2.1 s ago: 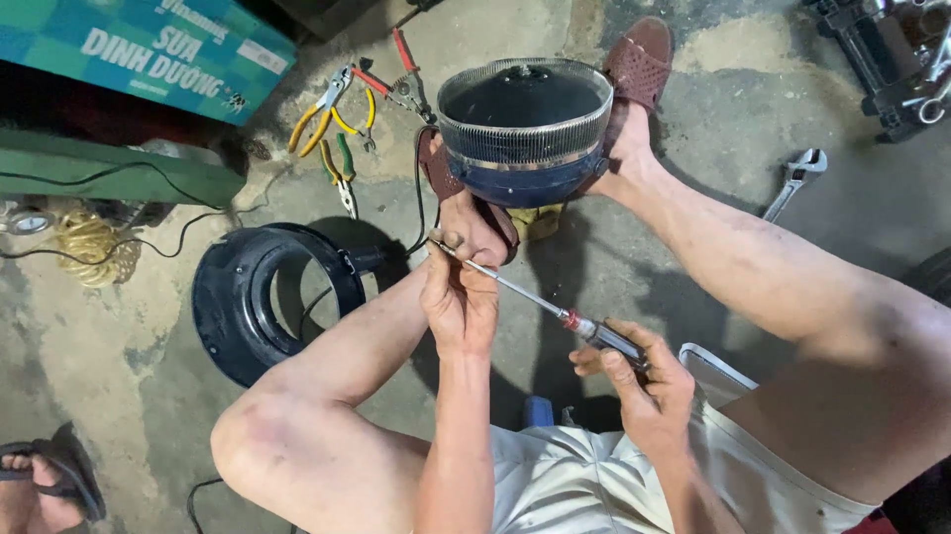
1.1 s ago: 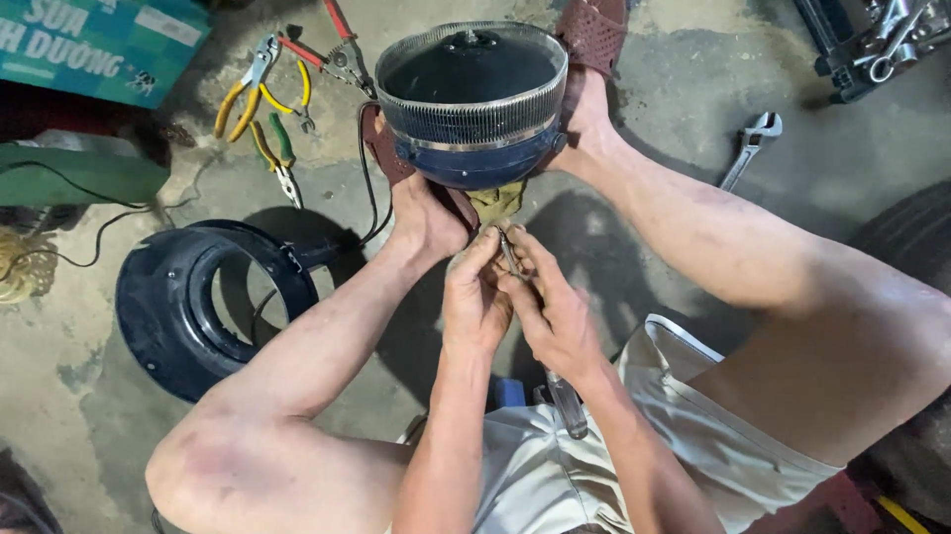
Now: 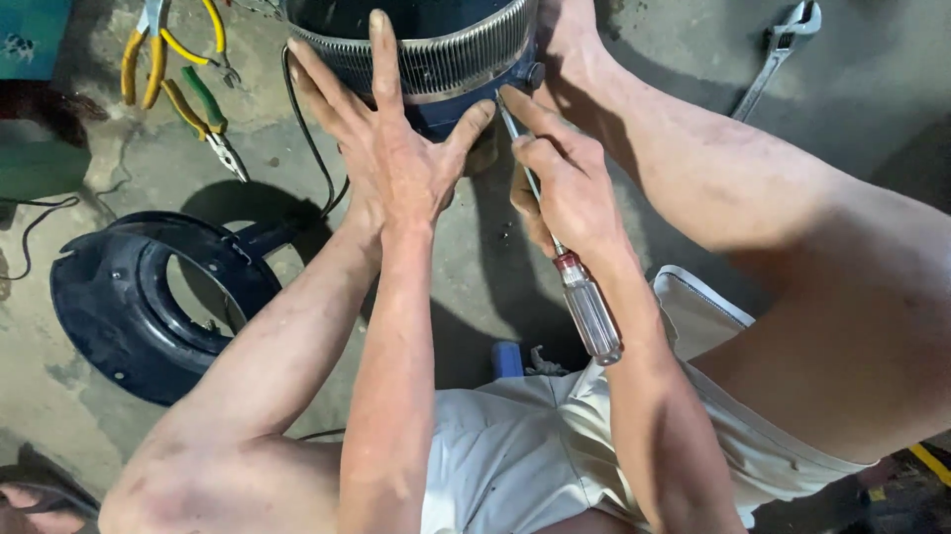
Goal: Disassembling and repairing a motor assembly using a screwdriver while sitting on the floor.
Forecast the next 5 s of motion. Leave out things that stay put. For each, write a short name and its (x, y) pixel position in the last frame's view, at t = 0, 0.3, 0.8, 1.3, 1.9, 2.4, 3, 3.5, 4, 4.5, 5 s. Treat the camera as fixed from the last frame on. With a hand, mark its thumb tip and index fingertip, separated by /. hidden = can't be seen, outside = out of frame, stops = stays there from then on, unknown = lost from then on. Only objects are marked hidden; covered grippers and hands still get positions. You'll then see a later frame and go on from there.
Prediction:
clear-handled screwdriver with red collar: (559, 245) (550, 242) (542, 244) (530, 241) (504, 231) (507, 217) (511, 210) (445, 252) (462, 248) (456, 255) (447, 251)
dark blue motor assembly with metal grille: (413, 44) (413, 45) (413, 46) (414, 52) (397, 51) (382, 50) stops
left hand: (497, 110)/(383, 32) (488, 107)/(405, 47) (483, 114)/(417, 50) (487, 117)/(418, 52) (476, 112)/(405, 55) (326, 116)/(365, 102) (286, 125)/(359, 92) (273, 133)/(361, 86) (280, 132)/(348, 92) (274, 136)/(357, 87) (263, 138)/(350, 87)
right hand: (528, 152)/(502, 99) (514, 149)/(490, 99) (503, 146)/(478, 99) (489, 140)/(471, 119) (463, 115)/(457, 159) (458, 108)/(461, 137) (439, 98)/(453, 131) (568, 355)/(581, 331) (578, 263)/(623, 317) (543, 305)/(562, 281) (537, 314)/(565, 276)

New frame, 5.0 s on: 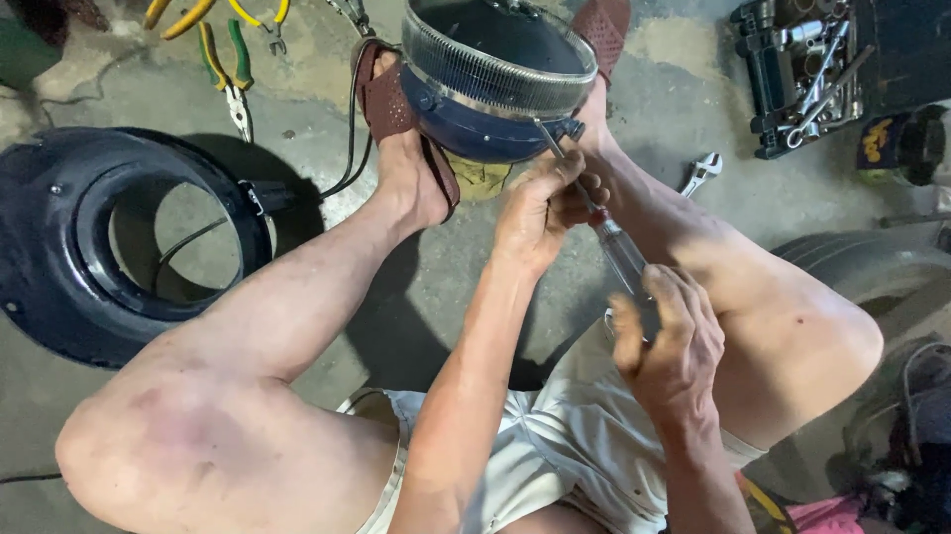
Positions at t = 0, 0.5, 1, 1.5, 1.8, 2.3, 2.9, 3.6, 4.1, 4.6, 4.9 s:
clear-handled screwdriver with red collar: (596, 209) (594, 206) (589, 200) (592, 206) (591, 206) (603, 208) (523, 312) (500, 314) stops
dark blue motor assembly with metal grille: (496, 71) (496, 71) (496, 71) (496, 71) (496, 71) (496, 71) (491, 75) (468, 81) (435, 90) (473, 110) (482, 92)
left hand: (399, 86)/(459, 87) (400, 90)/(465, 90) (515, 123)/(524, 137) (562, 146)/(557, 163) (561, 146)/(553, 158) (504, 116)/(501, 132) (414, 100)/(441, 99) (437, 169)/(432, 144) (369, 167)/(417, 137) (399, 149)/(462, 162) (396, 154)/(423, 161)
right hand: (610, 291)/(653, 259) (614, 278)/(665, 258) (606, 270)/(653, 253) (611, 266)/(666, 269) (629, 261)/(657, 263) (643, 258)/(674, 267) (538, 294)/(559, 310) (575, 27)/(562, 11) (402, 34)/(440, 15) (437, 62)/(510, 44) (527, 53)/(544, 34)

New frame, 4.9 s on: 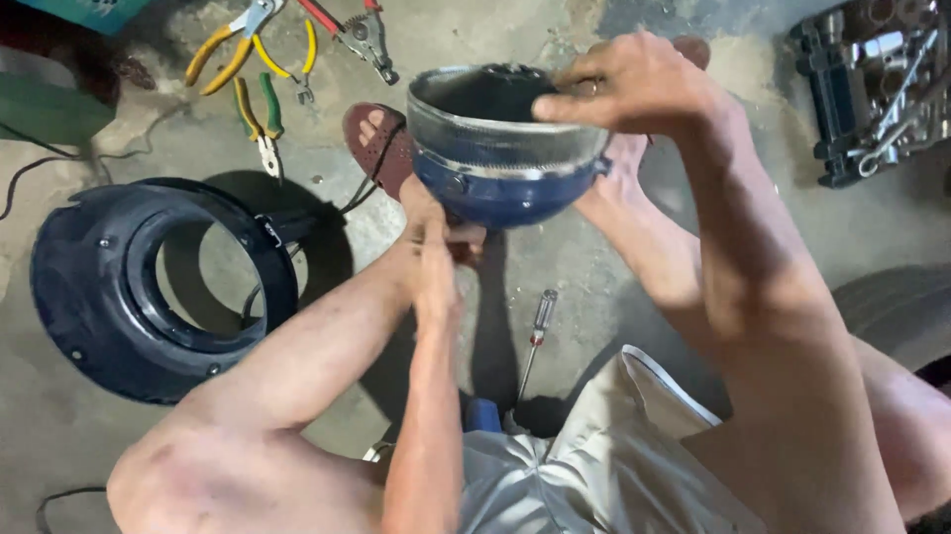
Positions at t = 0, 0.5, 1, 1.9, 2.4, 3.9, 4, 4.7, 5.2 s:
clear-handled screwdriver with red collar: (535, 344) (535, 344) (535, 344) (535, 344) (535, 344) (742, 339) (741, 336) (710, 307) (695, 263)
dark blue motor assembly with metal grille: (505, 145) (527, 137) (550, 125) (561, 131) (519, 141) (506, 138) stops
left hand: (423, 208)/(450, 211) (535, 216)/(461, 109) (578, 203)/(507, 98) (597, 199)/(582, 109) (575, 186)/(534, 95) (587, 240)/(613, 223) (588, 239)/(611, 225) (581, 213)/(595, 196) (571, 185)/(585, 167)
right hand: (548, 111)/(566, 87) (606, 131)/(606, 100) (623, 106)/(615, 87) (641, 110)/(636, 103) unknown

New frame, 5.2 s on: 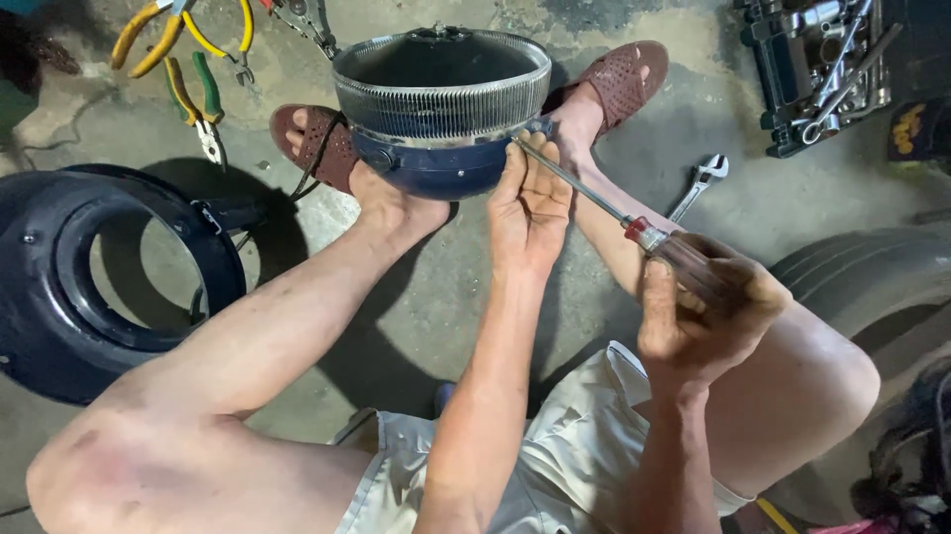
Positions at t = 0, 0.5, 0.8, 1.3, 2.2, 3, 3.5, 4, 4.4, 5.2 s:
clear-handled screwdriver with red collar: (626, 223) (631, 213) (629, 213) (624, 197) (623, 190) (633, 185) (630, 173) (624, 179) (626, 186) (628, 172)
left hand: (509, 155)/(522, 136) (508, 159)/(520, 140) (508, 158)/(522, 140) (554, 166)/(567, 148) (558, 143)/(558, 152) (553, 147)/(565, 143) (541, 135)/(558, 132) (534, 135)/(549, 136) (531, 145)/(549, 137) (381, 141)/(395, 141)
right hand: (659, 269)/(724, 268) (671, 254)/(734, 249) (668, 253)/(730, 248) (680, 233)/(734, 217) (720, 251)/(766, 216) (707, 187)/(712, 229) (677, 182)/(699, 219) (658, 195)/(696, 247) (683, 171)/(692, 174) (639, 202)/(675, 139)

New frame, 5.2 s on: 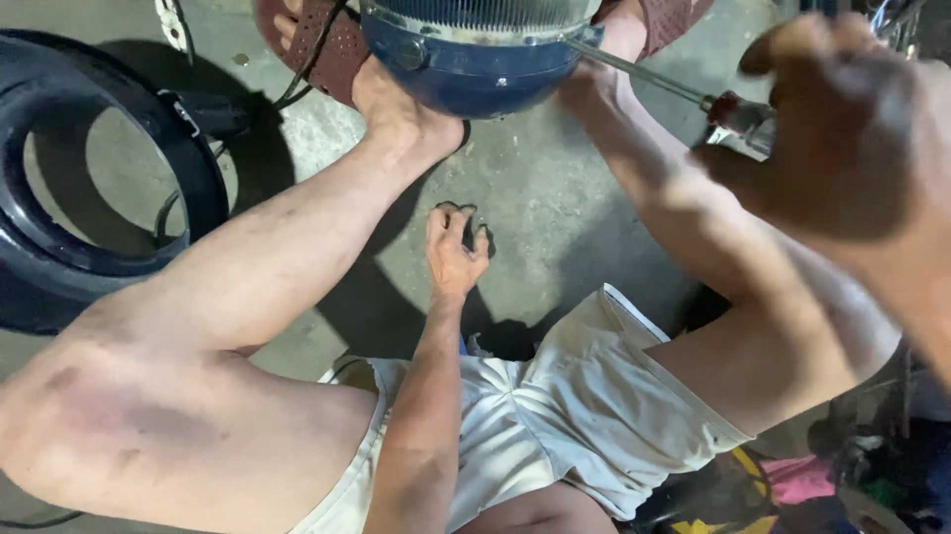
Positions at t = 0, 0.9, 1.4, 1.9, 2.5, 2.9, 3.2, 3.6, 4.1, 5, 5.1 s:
clear-handled screwdriver with red collar: (710, 105) (708, 126) (698, 131) (763, 141) (629, 60) (536, 131) (413, 114) (489, 147) (515, 224) (470, 226) (469, 226)
dark blue motor assembly with metal grille: (475, 33) (475, 33) (475, 33) (475, 33) (378, 51) (352, 41) outside (283, 3) outside stops
left hand: (398, 41)/(416, 43) (408, 46)/(429, 43) (404, 49)/(427, 38) (426, 39)/(417, 16) outside outside outside outside (24, 9)/outside (315, 146)/(316, 121) (314, 147)/(316, 124)
right hand: (711, 144)/(773, 72) (722, 106)/(759, 125) (708, 158)/(742, 147) (783, 153)/(794, 149) (564, 68)/(585, 85) (488, 151)/(507, 170) (399, 155)/(425, 149) (455, 178)/(467, 175) (517, 270)/(537, 228) (482, 272)/(491, 257) (484, 272)/(495, 256)

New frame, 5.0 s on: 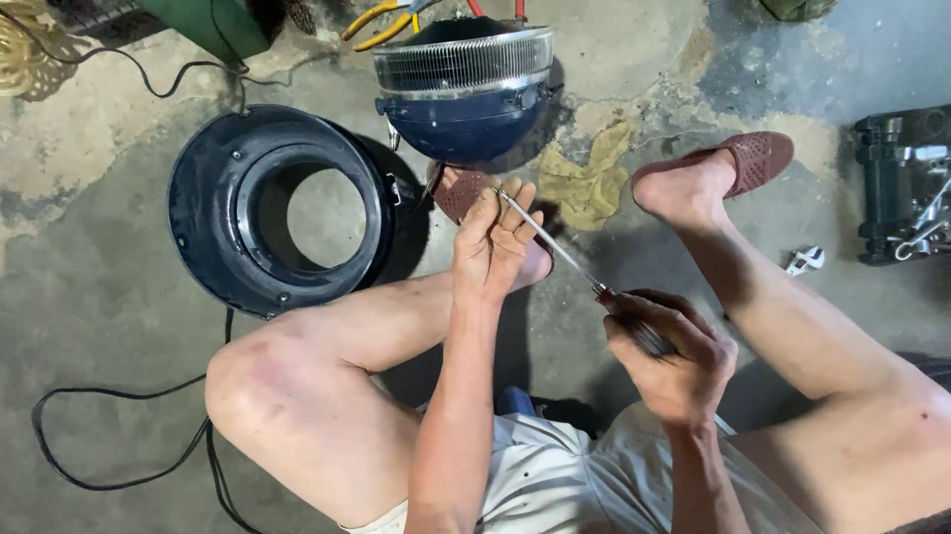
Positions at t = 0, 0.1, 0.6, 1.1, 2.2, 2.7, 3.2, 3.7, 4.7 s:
clear-handled screwdriver with red collar: (594, 283) (593, 283) (603, 281) (617, 246) (603, 159) (563, 149) (549, 143) (540, 143) (507, 149)
left hand: (485, 200)/(494, 184) (484, 200)/(494, 185) (496, 197)/(507, 184) (491, 187)/(504, 172) (481, 155)/(465, 50) (477, 147)/(462, 51) (478, 145)/(462, 49) stops
right hand: (603, 316)/(617, 306) (605, 317)/(620, 306) (633, 312)/(627, 318) (667, 284)/(696, 280) (653, 198)/(687, 187) (604, 183)/(635, 165) (588, 175)/(612, 157) (580, 178)/(604, 160) (528, 179)/(536, 170)

